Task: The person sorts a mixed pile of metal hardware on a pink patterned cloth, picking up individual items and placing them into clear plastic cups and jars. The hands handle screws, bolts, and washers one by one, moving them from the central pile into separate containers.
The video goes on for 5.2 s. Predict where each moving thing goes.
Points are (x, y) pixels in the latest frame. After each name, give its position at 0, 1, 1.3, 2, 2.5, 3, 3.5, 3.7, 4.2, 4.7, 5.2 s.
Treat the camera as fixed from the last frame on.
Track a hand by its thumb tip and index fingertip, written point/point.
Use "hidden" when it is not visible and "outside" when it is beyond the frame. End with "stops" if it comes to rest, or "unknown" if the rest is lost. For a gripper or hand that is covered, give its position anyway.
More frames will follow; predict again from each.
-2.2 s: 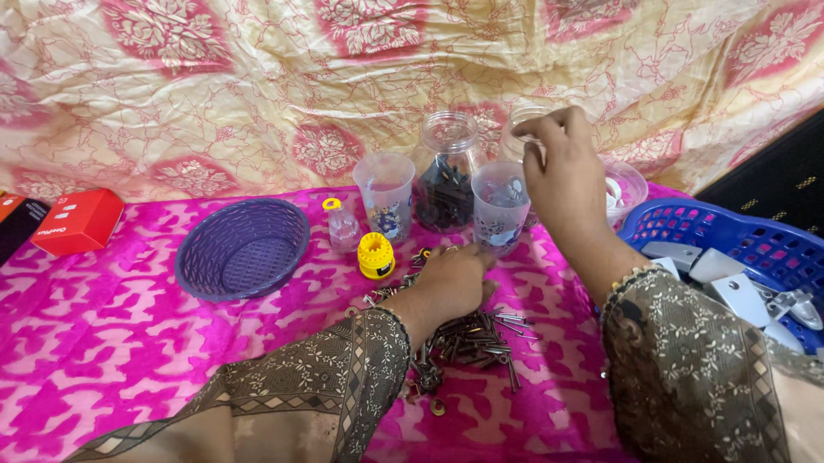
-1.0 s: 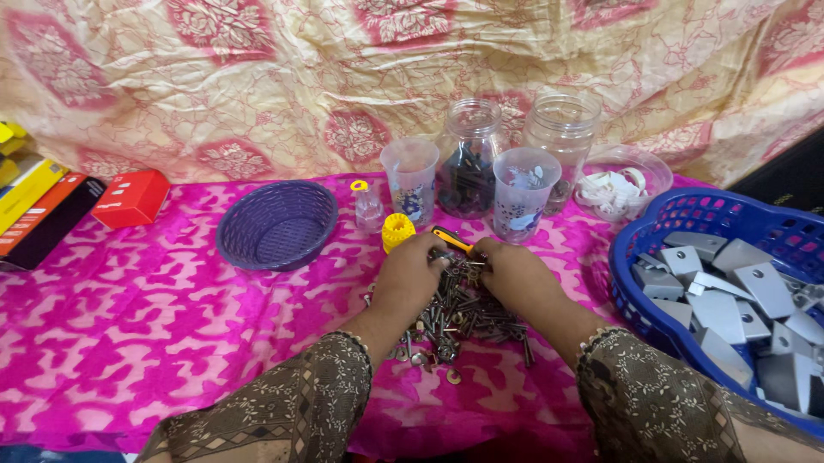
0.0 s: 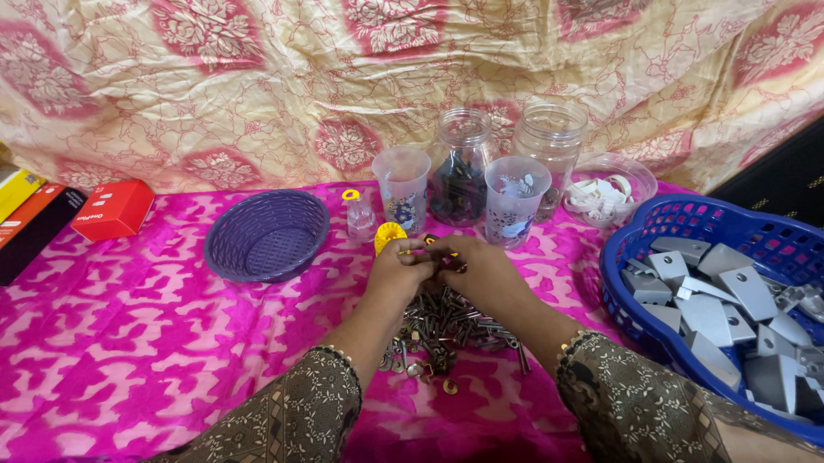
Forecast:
left hand: (432, 266)/(424, 243) (410, 263)/(420, 264) (404, 262)/(413, 260) (407, 304)/(415, 287) (411, 311)/(411, 299) (429, 297)/(415, 289) (422, 296)/(426, 283) (435, 299)/(441, 284) (418, 300)/(430, 286) (425, 304)/(426, 288) (437, 291)/(431, 279)
right hand: (445, 276)/(437, 248) (422, 168)/(420, 148) (439, 181)/(435, 176) (452, 291)/(441, 279) (463, 303)/(455, 293) (463, 305)/(454, 294) (466, 312)/(463, 297) (463, 314)/(464, 296) (459, 315)/(452, 292) (468, 328)/(455, 311) (475, 260)/(464, 247)

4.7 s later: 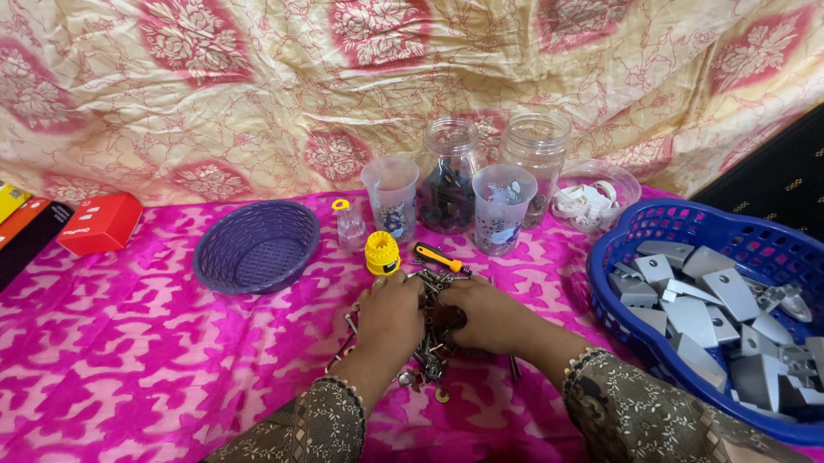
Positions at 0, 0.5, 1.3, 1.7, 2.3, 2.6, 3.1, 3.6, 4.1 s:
thin silver screw: hidden hidden (426, 280) (423, 277) (421, 278) (441, 260) (500, 193) hidden hidden
left hand: (415, 312)/(416, 296) (427, 299)/(421, 287) (429, 278)/(424, 277) (424, 276)/(425, 275) (416, 279)/(420, 286) (408, 272)/(416, 285) (412, 291)/(411, 287) (398, 292)/(402, 286) (415, 293)/(413, 284)
right hand: (458, 335)/(445, 318) (464, 267)/(452, 254) (500, 209)/(506, 205) (489, 207)/(495, 195) (432, 295)/(429, 285) (443, 266)/(445, 259) (509, 194)/(512, 186) (509, 193)/(511, 186) (472, 246)/(472, 237)

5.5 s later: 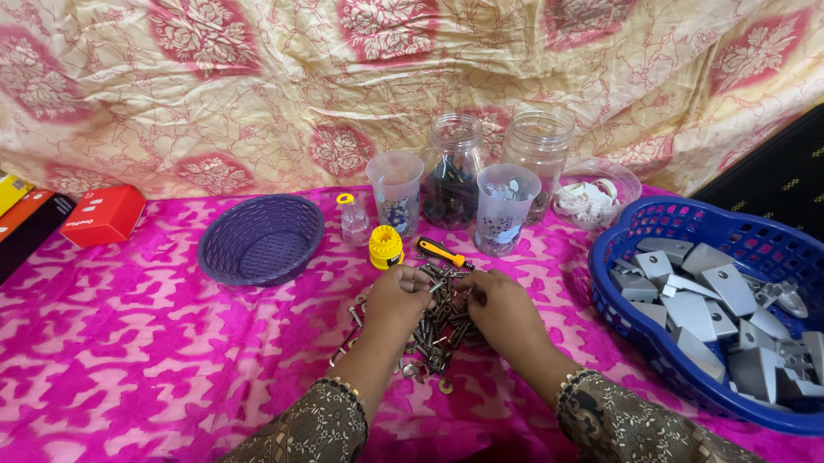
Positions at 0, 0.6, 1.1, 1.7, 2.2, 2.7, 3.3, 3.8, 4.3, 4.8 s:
thin silver screw: (434, 288) (442, 292) (496, 195) hidden hidden hidden hidden hidden hidden hidden
thin silver screw: hidden hidden hidden hidden hidden (440, 294) (437, 295) (447, 263) (518, 185) hidden
left hand: (429, 295)/(427, 279) (428, 287)/(426, 284) (416, 280)/(418, 283) (406, 280)/(411, 269) (422, 295)/(436, 271) (428, 302)/(424, 283) (416, 287)/(419, 281) stops
right hand: (472, 299)/(463, 285) (444, 300)/(442, 287) (506, 197)/(505, 187) (484, 216)/(481, 209) (451, 303)/(448, 294) (453, 314)/(448, 305) (447, 309)/(445, 294) (455, 269)/(455, 252) (522, 190)/(524, 178) (516, 186)/(518, 180)

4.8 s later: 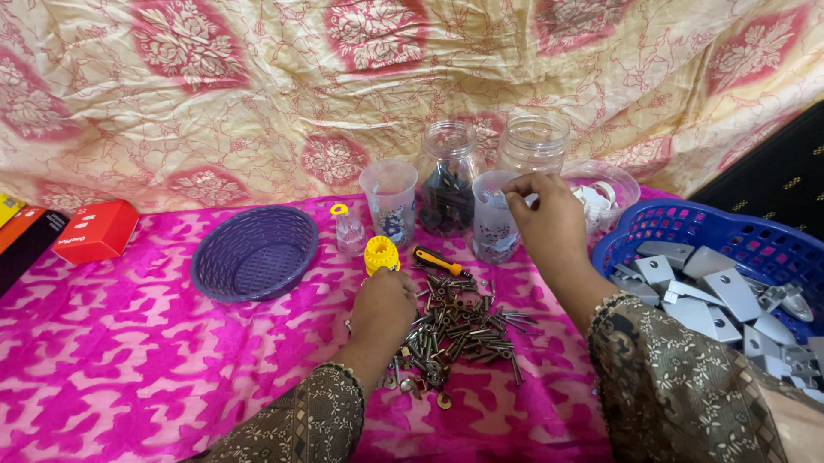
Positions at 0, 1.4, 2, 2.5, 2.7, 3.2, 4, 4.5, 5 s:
thin silver screw: (421, 293) (425, 319) (468, 247) (510, 191) hidden hidden hidden hidden hidden
left hand: (408, 294)/(412, 291) (411, 310)/(416, 311) (411, 309)/(416, 311) (411, 306)/(414, 305) (409, 307)/(414, 302) (427, 294)/(437, 273) (415, 299)/(416, 280) (425, 288)/(428, 287) (432, 317)/(434, 309)
right hand: (509, 195)/(512, 189) (438, 329)/(430, 313) (476, 249)/(477, 242) (512, 192)/(516, 187) (512, 194)/(515, 187) (457, 320)/(453, 309) (458, 341)/(447, 316) (455, 340)/(450, 315) (451, 328)/(444, 309)

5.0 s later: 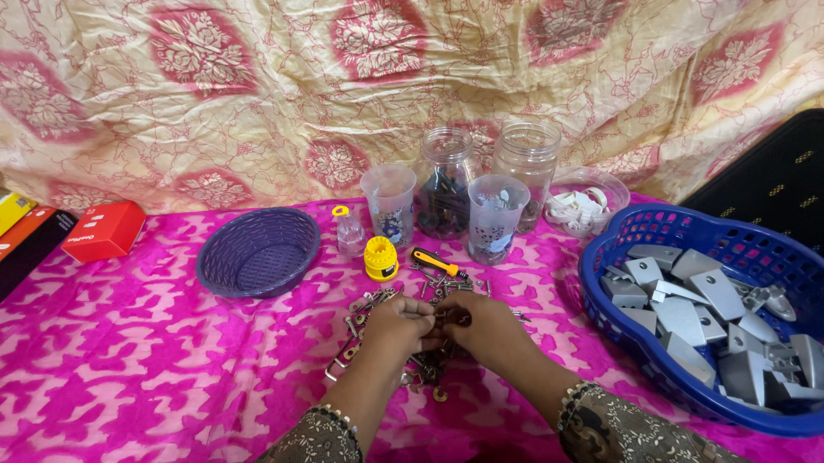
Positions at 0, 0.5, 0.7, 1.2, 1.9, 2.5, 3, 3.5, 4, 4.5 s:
thin silver screw: (438, 313) (445, 298) (466, 248) (505, 188) hidden hidden hidden hidden hidden hidden
left hand: (430, 319)/(431, 311) (424, 314)/(427, 310) (422, 309)/(427, 308) (412, 297)/(417, 296) (394, 312)/(400, 307) (389, 309)/(393, 301) (421, 334)/(417, 313) (414, 317)/(415, 307) (411, 309)/(423, 301) (429, 337)/(423, 324)
right hand: (449, 330)/(442, 310) (451, 304)/(451, 291) (472, 252)/(474, 239) (509, 189)/(510, 178) (490, 236)/(484, 229) (460, 315)/(444, 306) (456, 325)/(446, 315) (459, 329)/(448, 321) (457, 335)/(445, 322) (470, 324)/(462, 312)

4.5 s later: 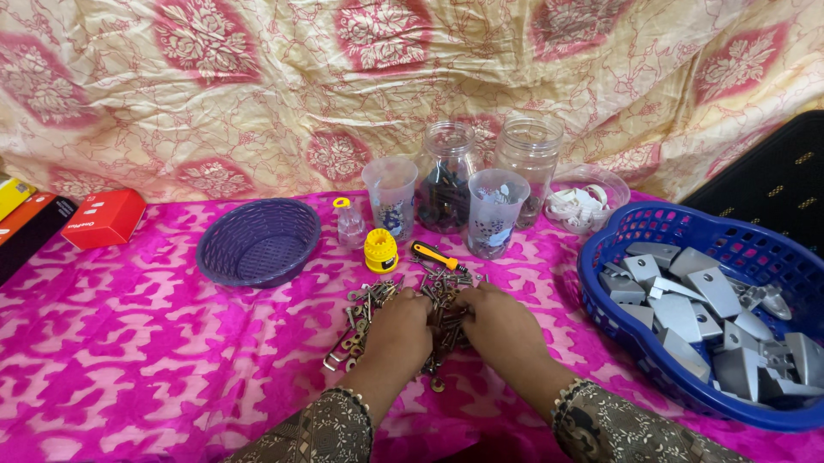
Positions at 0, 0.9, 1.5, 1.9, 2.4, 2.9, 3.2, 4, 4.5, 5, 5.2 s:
thin silver screw: hidden (432, 289) (458, 264) (510, 189) hidden hidden hidden hidden hidden hidden hidden
left hand: (429, 331)/(423, 318) (428, 286)/(426, 294) (432, 270)/(441, 295) (416, 281)/(428, 300) (413, 305)/(410, 307) (381, 323)/(392, 318) (404, 338)/(404, 323) (403, 310)/(396, 303) (411, 304)/(408, 298) (420, 298)/(420, 292) (423, 298)/(423, 292)
right hand: (470, 319)/(462, 306) (441, 309)/(436, 286) (462, 266)/(464, 260) (513, 190)/(520, 187) (510, 193)/(515, 190) (474, 262)/(475, 257) (448, 312)/(443, 303) (450, 342)/(439, 328) (450, 340)/(441, 327) (435, 307)/(432, 291) (437, 304)/(434, 294)

